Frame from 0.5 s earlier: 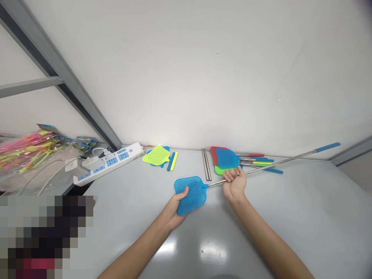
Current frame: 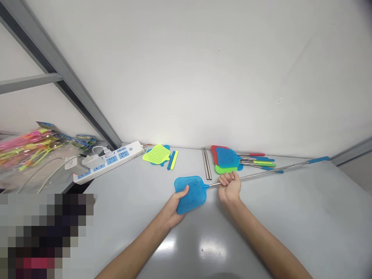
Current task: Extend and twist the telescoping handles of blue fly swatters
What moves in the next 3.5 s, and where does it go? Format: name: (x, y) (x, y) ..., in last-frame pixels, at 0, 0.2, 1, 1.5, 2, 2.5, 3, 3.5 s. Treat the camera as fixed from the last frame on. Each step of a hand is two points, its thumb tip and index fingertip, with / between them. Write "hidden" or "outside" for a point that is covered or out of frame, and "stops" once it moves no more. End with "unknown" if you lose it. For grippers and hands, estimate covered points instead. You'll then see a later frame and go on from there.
blue fly swatter with extended metal handle: (217, 184) (216, 185) (214, 189) (211, 194) (211, 190) (212, 192) (208, 193) (206, 194)
left hand: (190, 187)/(195, 183) (190, 187)/(195, 184) (183, 181)/(176, 172) (208, 210)/(208, 188) (199, 196)/(204, 193) (202, 198)/(202, 198) (199, 198)/(199, 203) (195, 197)/(196, 205)
right hand: (232, 170)/(233, 179) (231, 172)/(232, 181) (230, 179)/(230, 188) (227, 180)/(226, 188) (240, 174)/(239, 177) (254, 170)/(255, 173) (248, 172)/(251, 182) (245, 174)/(250, 186)

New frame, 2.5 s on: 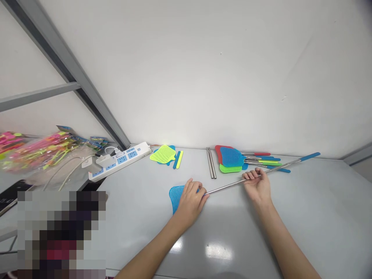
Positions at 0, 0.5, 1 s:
left hand: (207, 195)/(207, 195) (204, 196)/(204, 200) (200, 194)/(201, 202)
right hand: (259, 169)/(260, 172) (253, 170)/(256, 180) (250, 173)/(255, 185)

